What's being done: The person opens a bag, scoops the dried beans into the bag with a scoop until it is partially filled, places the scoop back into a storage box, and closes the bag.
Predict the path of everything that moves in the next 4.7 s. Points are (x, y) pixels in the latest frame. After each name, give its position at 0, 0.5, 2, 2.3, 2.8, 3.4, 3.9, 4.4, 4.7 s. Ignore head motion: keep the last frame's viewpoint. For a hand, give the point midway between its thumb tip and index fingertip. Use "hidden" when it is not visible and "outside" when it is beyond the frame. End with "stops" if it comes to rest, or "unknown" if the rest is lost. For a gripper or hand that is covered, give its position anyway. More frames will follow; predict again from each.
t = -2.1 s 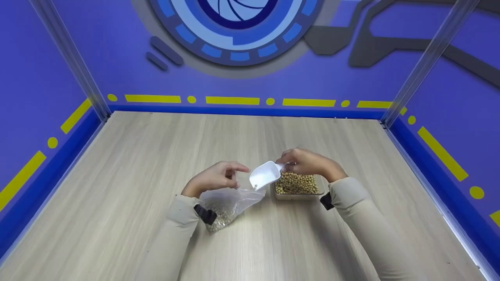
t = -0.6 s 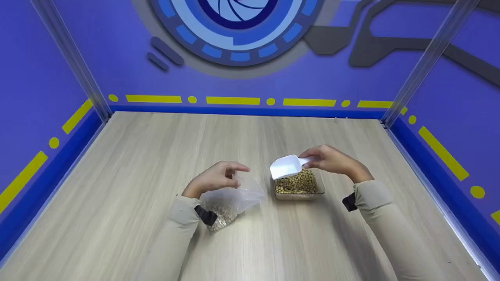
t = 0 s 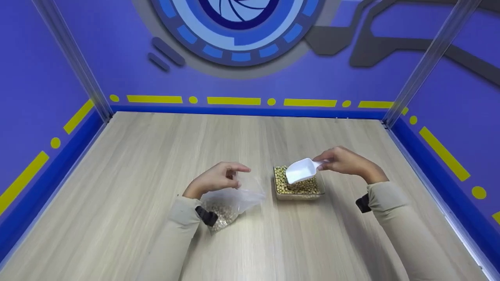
white plastic scoop: (302, 170) (314, 171) (311, 174) (310, 175) (309, 176) (307, 177) (305, 178) stops
right hand: (318, 169) (329, 170) (324, 173) (322, 175) (321, 175) (319, 175) (316, 177) stops

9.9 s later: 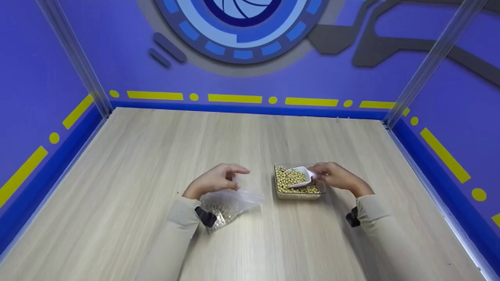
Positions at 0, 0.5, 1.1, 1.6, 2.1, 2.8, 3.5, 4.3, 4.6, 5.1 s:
white plastic scoop: (298, 176) (298, 176) (298, 176) (297, 176) (297, 175) (297, 174) (292, 169) (276, 169) (270, 172) (265, 174)
right hand: (311, 179) (311, 178) (312, 177) (312, 178) (312, 177) (311, 175) (307, 170) (291, 170) (286, 172) (281, 173)

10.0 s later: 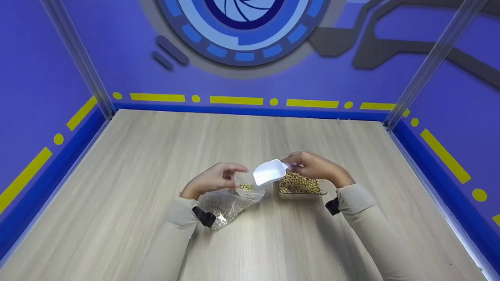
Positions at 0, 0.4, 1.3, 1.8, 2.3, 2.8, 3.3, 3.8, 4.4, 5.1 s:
white plastic scoop: (271, 172) (280, 170) (312, 172) (319, 172) (322, 171) (318, 174) (315, 177) (314, 179) (312, 180) (309, 179)
right hand: (288, 170) (297, 170) (327, 172) (334, 171) (336, 171) (331, 172) (327, 176) (326, 179) (324, 181) (322, 180)

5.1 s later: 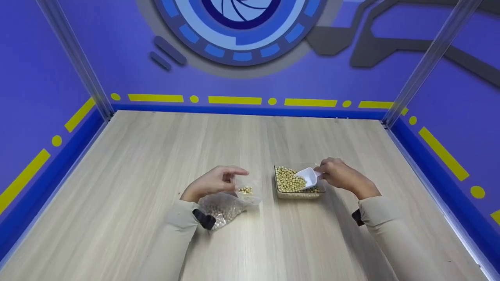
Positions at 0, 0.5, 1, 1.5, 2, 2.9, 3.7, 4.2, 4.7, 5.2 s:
white plastic scoop: (308, 178) (304, 178) (298, 179) stops
right hand: (320, 178) (316, 177) (311, 182) (311, 185) (309, 184) (308, 180) (309, 179) stops

